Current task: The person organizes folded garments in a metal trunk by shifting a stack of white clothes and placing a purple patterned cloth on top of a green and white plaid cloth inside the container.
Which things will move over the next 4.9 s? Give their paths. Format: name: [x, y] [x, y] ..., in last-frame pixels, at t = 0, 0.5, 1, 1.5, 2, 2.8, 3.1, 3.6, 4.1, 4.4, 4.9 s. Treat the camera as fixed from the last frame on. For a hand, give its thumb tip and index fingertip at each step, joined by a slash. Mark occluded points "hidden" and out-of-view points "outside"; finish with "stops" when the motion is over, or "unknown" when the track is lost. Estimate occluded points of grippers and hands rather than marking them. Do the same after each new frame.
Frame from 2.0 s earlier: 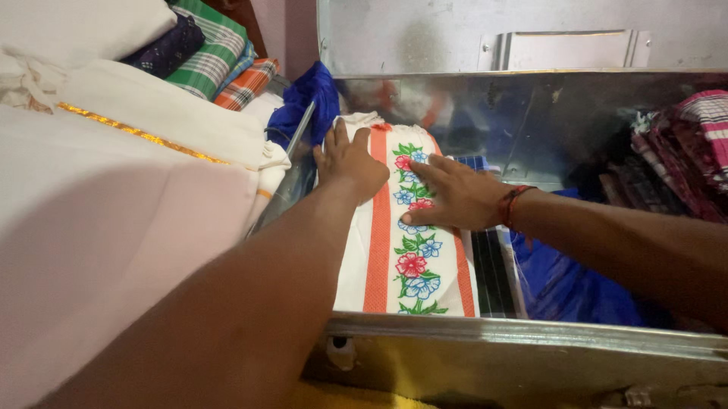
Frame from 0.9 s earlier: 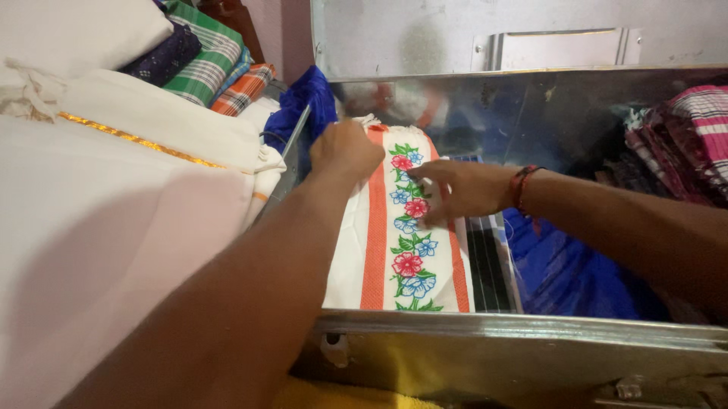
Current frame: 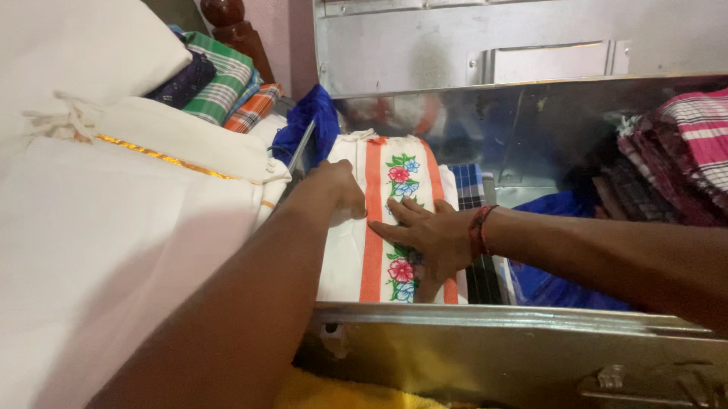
white cloth with orange stripes and floral print: [390, 222] [386, 224] [390, 221] [382, 221] [385, 218] [381, 216] [377, 218] [373, 219] [382, 218] stops
left hand: [356, 214]/[344, 177] [342, 264]/[352, 182] [340, 201]/[328, 195] [340, 189]/[331, 174] [348, 232]/[366, 223] [355, 211]/[368, 174] [349, 199]/[360, 169] [354, 204]/[356, 169] stops
right hand: [422, 315]/[373, 230] [384, 330]/[338, 272] [433, 259]/[461, 256] [412, 282]/[452, 280] [398, 303]/[386, 231] [388, 300]/[382, 306] [362, 312]/[330, 301] [359, 325]/[310, 287] [379, 316]/[336, 261] [415, 271]/[392, 197] [422, 331]/[357, 243]

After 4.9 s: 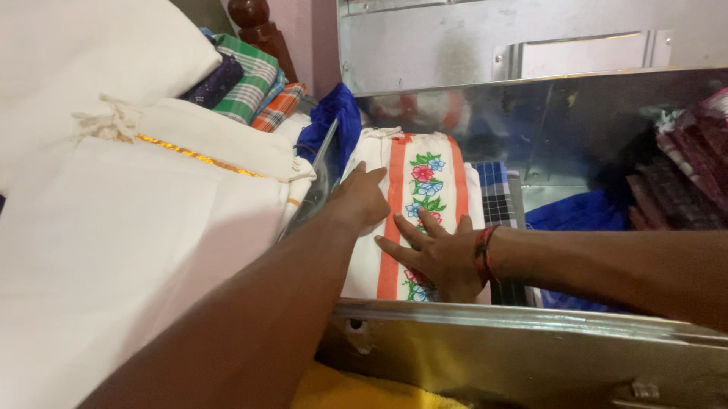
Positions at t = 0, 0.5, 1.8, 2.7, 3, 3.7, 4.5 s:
plain white folded cloth: [131, 252] [131, 252] [131, 252] [131, 252] [131, 252] [131, 252] [3, 268]
left hand: [375, 203]/[382, 167] [405, 182]/[401, 153] [400, 169]/[384, 136] [383, 230]/[379, 194] [368, 250]/[370, 226] [278, 232]/[228, 158] [53, 102]/[46, 74]
right hand: [442, 330]/[378, 241] [424, 243]/[416, 178] [438, 308]/[401, 211] [442, 329]/[375, 275] [429, 311]/[385, 259] [301, 224]/[303, 209] [293, 212]/[291, 215]

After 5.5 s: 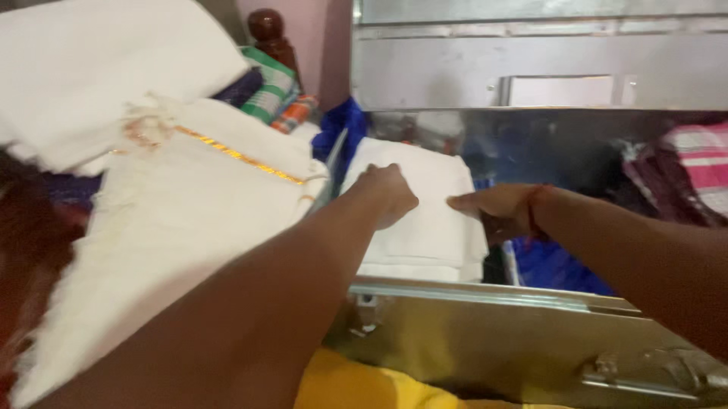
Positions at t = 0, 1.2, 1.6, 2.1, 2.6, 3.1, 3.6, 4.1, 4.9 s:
plain white folded cloth: [415, 214] [417, 216] [432, 219] [401, 207] [452, 219] [447, 225] [416, 215] [411, 209] [415, 206]
left hand: [410, 205]/[391, 189] [393, 101]/[407, 113] [427, 156]/[407, 151] [379, 87]/[377, 96] [405, 173]/[392, 170] [445, 213]/[409, 168] [379, 184]/[357, 167] [407, 179]/[392, 149] [405, 165]/[392, 142]
right hand: [452, 205]/[457, 228] [466, 188]/[460, 200] [463, 198]/[468, 200] [494, 198]/[501, 204] [507, 164]/[488, 197] [478, 200]/[474, 216] [446, 201]/[451, 210] [443, 188]/[453, 178] [429, 189]/[434, 176]

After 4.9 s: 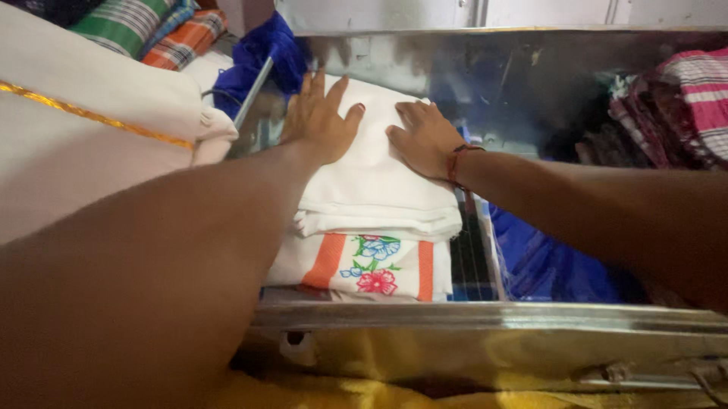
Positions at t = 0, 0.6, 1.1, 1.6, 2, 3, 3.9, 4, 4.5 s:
left hand: [360, 107]/[342, 75] [355, 124]/[330, 86] [336, 200]/[323, 112] [342, 222]/[318, 129] [343, 235]/[313, 142] [354, 225]/[324, 133] [359, 243]/[318, 160] [352, 220]/[317, 169] [195, 168]/[143, 102]
right hand: [392, 137]/[398, 120] [385, 130]/[406, 103] [388, 257]/[356, 150] [399, 278]/[358, 165] [384, 206]/[387, 139] [369, 231]/[368, 159] [397, 238]/[397, 224] [402, 227]/[398, 214] [404, 218]/[400, 216]

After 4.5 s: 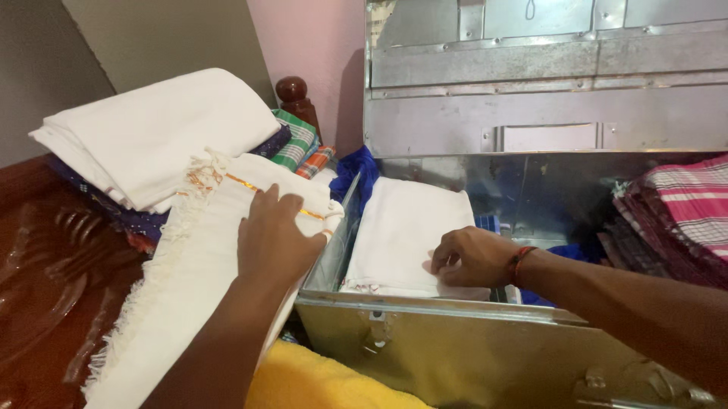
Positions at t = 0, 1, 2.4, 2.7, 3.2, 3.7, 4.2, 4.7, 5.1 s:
cream fringed cloth with gold stripe: [205, 278] [218, 279] [578, 241] [575, 296] [576, 296] [580, 294] [571, 291] [573, 297] [578, 300]
left hand: [322, 234]/[301, 201] [285, 286]/[291, 249] [525, 194]/[528, 184] [532, 283]/[525, 288] [549, 283]/[534, 291] [545, 327]/[525, 321] [551, 341]/[548, 331] [560, 350]/[561, 343] [554, 326]/[558, 315]
right hand: [441, 275]/[439, 276] [457, 259]/[453, 262] [613, 192]/[607, 211] [651, 301]/[586, 274] [587, 277]/[586, 270] [603, 309]/[594, 284] [573, 321]/[552, 298] [560, 284]/[552, 255] [561, 303]/[529, 282]

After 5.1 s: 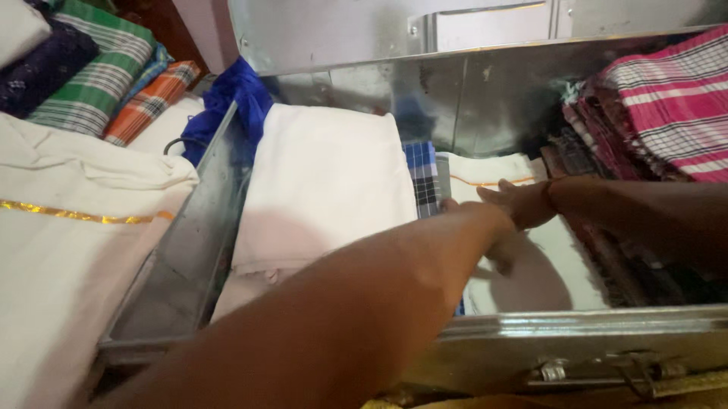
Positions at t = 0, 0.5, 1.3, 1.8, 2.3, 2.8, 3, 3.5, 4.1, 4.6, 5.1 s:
cream fringed cloth with gold stripe: [521, 239] [532, 242] [539, 243] [540, 238] [547, 236] [549, 243] [544, 275] stops
left hand: [497, 278]/[501, 259] [456, 269]/[454, 226] [468, 278]/[463, 212] [482, 306]/[476, 291] [505, 312]/[490, 298] [505, 314]/[486, 306] [498, 291]/[485, 264] [389, 211]/[364, 154] [158, 220]/[96, 164] [149, 273]/[83, 230] [94, 290]/[99, 267]
right hand: [500, 235]/[468, 215] [506, 257]/[467, 200] [524, 273]/[474, 202] [508, 302]/[493, 288] [522, 304]/[507, 297] [527, 302]/[522, 302] [512, 274]/[503, 266] [412, 235]/[399, 171] [385, 269]/[379, 226] [380, 266]/[375, 229] [388, 257]/[387, 222]

